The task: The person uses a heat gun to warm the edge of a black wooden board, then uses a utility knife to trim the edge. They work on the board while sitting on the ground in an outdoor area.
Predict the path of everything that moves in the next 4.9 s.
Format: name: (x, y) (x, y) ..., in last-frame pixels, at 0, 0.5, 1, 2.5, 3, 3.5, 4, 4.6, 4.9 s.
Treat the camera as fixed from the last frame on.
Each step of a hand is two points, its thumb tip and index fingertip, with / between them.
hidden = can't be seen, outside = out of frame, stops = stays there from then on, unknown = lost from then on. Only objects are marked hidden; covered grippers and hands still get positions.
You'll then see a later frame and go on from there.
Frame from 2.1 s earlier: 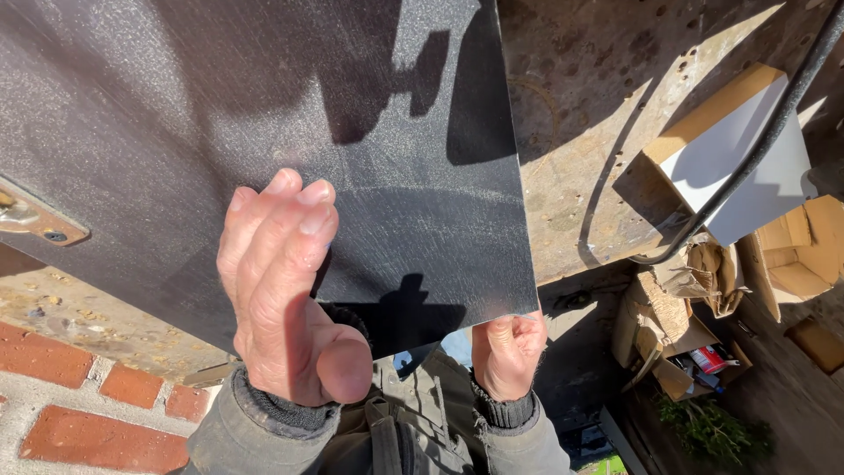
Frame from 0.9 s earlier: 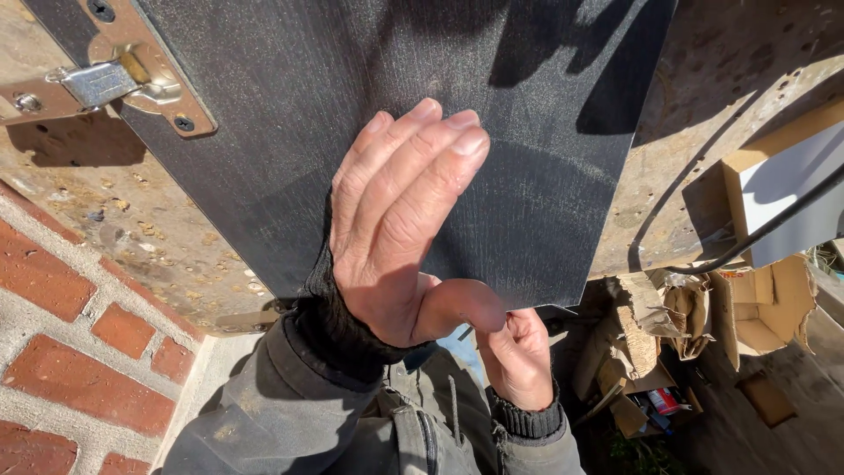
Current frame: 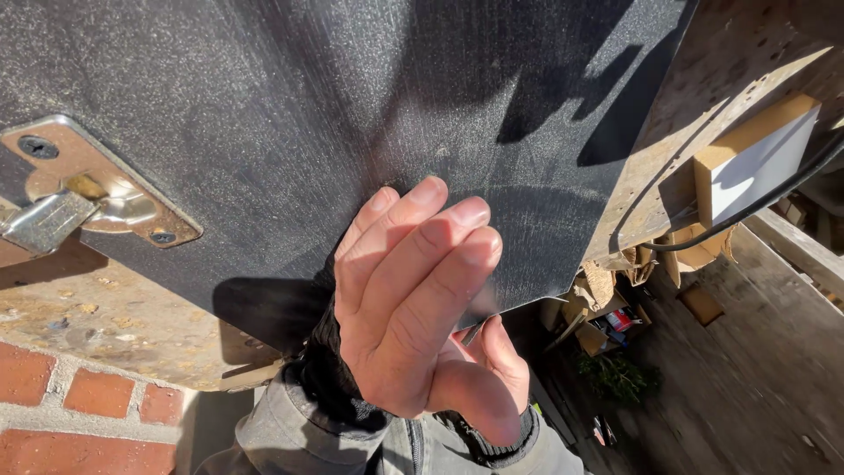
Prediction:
left hand: (501, 372)/(477, 231) (475, 395)/(480, 251) (486, 352)/(473, 256) (626, 362)/(574, 229) (462, 287)/(491, 261) (558, 388)/(624, 350) (611, 353)/(678, 313) (601, 353)/(635, 286) (598, 352)/(622, 281)
right hand: (406, 252)/(383, 244) (406, 43)/(336, 23) (502, 268)/(476, 261) (497, 321)/(483, 337) unknown

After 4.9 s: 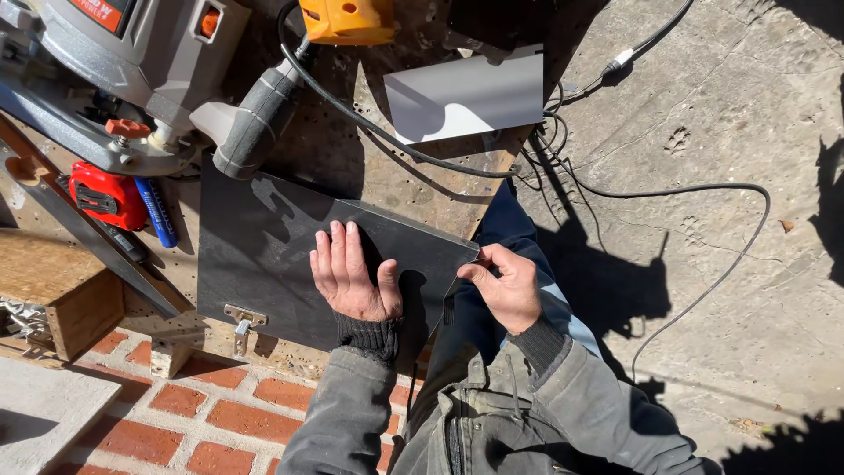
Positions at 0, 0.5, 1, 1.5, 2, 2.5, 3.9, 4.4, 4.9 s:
left hand: (391, 261)/(348, 228) (390, 264)/(349, 231) (392, 260)/(349, 225) (391, 260)/(351, 225) (388, 261)/(348, 226) (387, 263)/(348, 225) (380, 262)/(339, 230) (368, 261)/(327, 229) (348, 251)/(305, 221)
right hand: (460, 270)/(468, 269) (461, 272)/(472, 270) (448, 297)/(455, 292) (445, 304)/(451, 298) (444, 298)/(453, 293) (462, 267)/(467, 263) (441, 306)/(451, 293) (453, 277)/(461, 273) (451, 286)/(460, 265)

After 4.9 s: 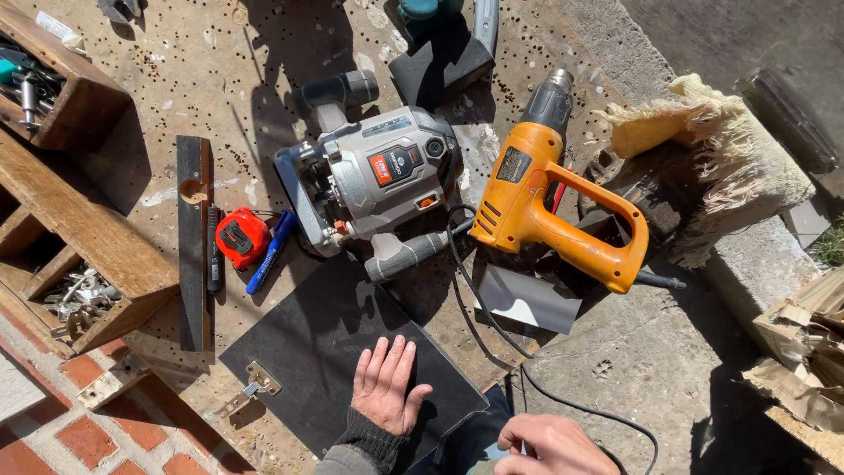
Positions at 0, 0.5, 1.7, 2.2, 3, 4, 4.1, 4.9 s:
grey utility knife: (487, 22) outside (531, 463) (486, 449) (478, 435) (483, 433) (487, 427) (495, 423)
left hand: (430, 387)/(410, 347) (431, 372)/(403, 338) (449, 381)/(432, 360) (433, 388)/(422, 368) stops
right hand: (503, 456)/(512, 440) outside outside/(534, 450) (479, 459)/(488, 427) (471, 439)/(477, 412) (476, 435)/(480, 408) (480, 429)/(485, 405) (487, 424)/(494, 403)

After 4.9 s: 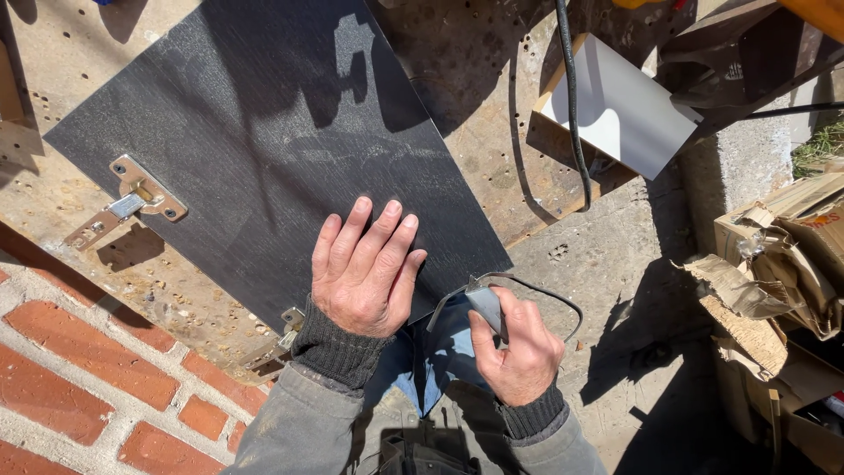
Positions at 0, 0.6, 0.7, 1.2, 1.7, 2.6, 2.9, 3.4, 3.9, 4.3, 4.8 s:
grey utility knife: (487, 310) (494, 310) (498, 303) (498, 304) (498, 306) (521, 297) (569, 308) (507, 322) (500, 317) (501, 306) (504, 307)
left hand: (419, 251)/(411, 218) (416, 251)/(410, 219) (416, 250)/(408, 218) (416, 248)/(408, 217) (417, 246)/(409, 215) (415, 244)/(410, 214) (419, 247)/(414, 216) (472, 286)/(503, 267) (390, 200)/(378, 161) (389, 198)/(371, 152) (389, 196)/(371, 151)
right hand: (476, 310)/(495, 286) (481, 307)/(503, 285) (483, 304)/(506, 282) (483, 304)/(507, 281) (482, 305)/(509, 280) (503, 298)/(529, 276) (569, 316)/(564, 297) (505, 328)/(494, 317) (497, 314)/(488, 308) (497, 303)/(486, 299) (499, 305)/(487, 300)

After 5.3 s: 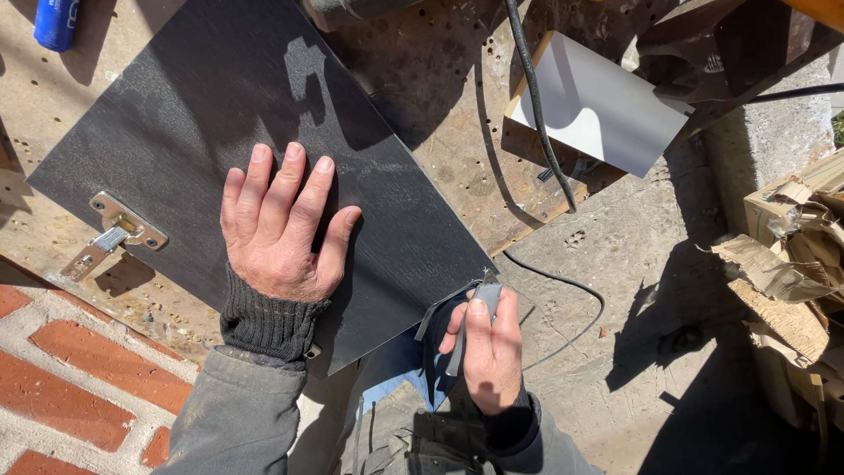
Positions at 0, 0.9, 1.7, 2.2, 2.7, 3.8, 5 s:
grey utility knife: (485, 302) (485, 300) (480, 302) (478, 303) (478, 305) (451, 315) (442, 326)
left hand: (352, 204)/(325, 161) (352, 205)/(324, 161) (348, 207)/(320, 164) (346, 207)/(317, 164) (344, 206)/(316, 163) (335, 207)/(305, 166) (327, 209)/(301, 163)
right hand: (479, 302)/(469, 298) (474, 303)/(469, 301) (471, 304)/(466, 306) (468, 306)/(467, 309) (467, 307)/(466, 307) (444, 321)/(446, 318) (435, 327)/(441, 324)

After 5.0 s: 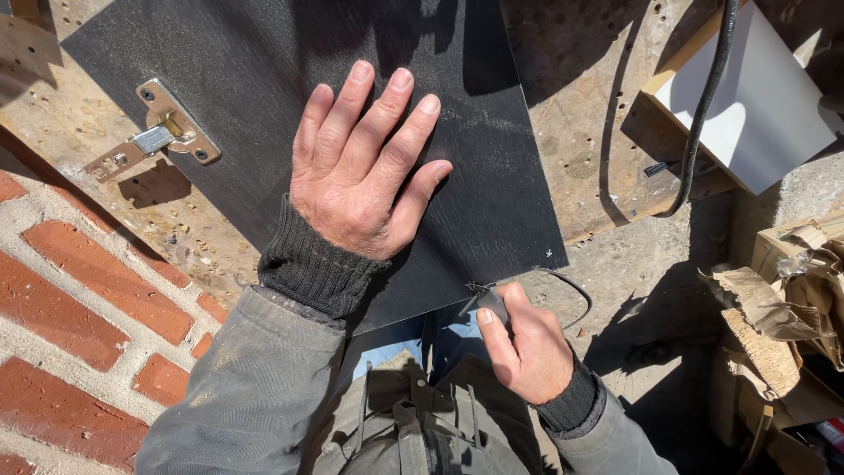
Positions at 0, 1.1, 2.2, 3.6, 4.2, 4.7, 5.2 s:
grey utility knife: (494, 311) (466, 374) (548, 360) (540, 296) (518, 297) (495, 303) (499, 300)
left hand: (438, 160)/(433, 99) (445, 219)/(440, 169) (620, 395)/(598, 292) (386, 87)/(343, 46) (369, 96)/(332, 47) (366, 98)/(326, 50) (359, 100)/(318, 52)
right hand: (487, 311)/(492, 309) (449, 378)/(484, 373) (519, 357)/(538, 355) (538, 289)/(524, 290) (506, 291)/(502, 295) (496, 295)/(494, 295) (491, 295)/(491, 293)

